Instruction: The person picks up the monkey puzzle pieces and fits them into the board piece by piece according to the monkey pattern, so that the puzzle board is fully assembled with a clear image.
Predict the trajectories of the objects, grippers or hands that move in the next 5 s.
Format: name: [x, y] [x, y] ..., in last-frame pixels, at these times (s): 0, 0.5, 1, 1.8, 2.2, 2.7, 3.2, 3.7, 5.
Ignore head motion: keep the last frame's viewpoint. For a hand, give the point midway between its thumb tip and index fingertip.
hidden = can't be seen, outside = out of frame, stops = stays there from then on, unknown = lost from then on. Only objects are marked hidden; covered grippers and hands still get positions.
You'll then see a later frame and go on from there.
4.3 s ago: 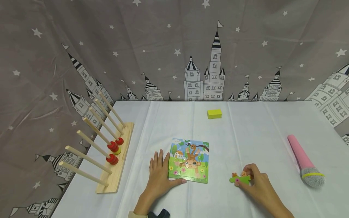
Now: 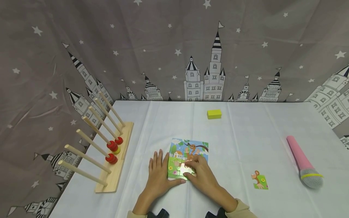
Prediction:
right hand: [178, 169] [178, 169] [178, 170] [181, 170] [188, 172] [228, 167] [258, 172] [254, 176] [255, 177]

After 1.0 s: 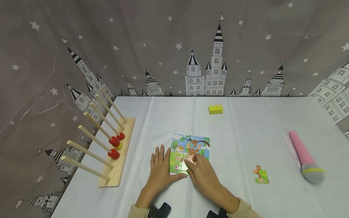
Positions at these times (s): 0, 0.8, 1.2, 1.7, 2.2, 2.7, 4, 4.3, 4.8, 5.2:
right hand: [179, 165] [182, 165] [189, 168] [229, 163] [260, 167] [255, 171] [256, 173] [252, 171] [249, 173] [250, 173]

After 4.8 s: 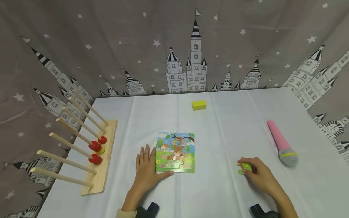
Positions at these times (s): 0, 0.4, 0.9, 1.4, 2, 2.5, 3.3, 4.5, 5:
green puzzle piece with yellow flower and monkey ear: [245, 167] [245, 167] [245, 166] [239, 163] [206, 159] [188, 161] [187, 161] stops
right hand: [232, 165] [233, 165] [233, 164] [227, 161] [195, 160] [177, 162] [177, 159] [177, 158] [179, 160]

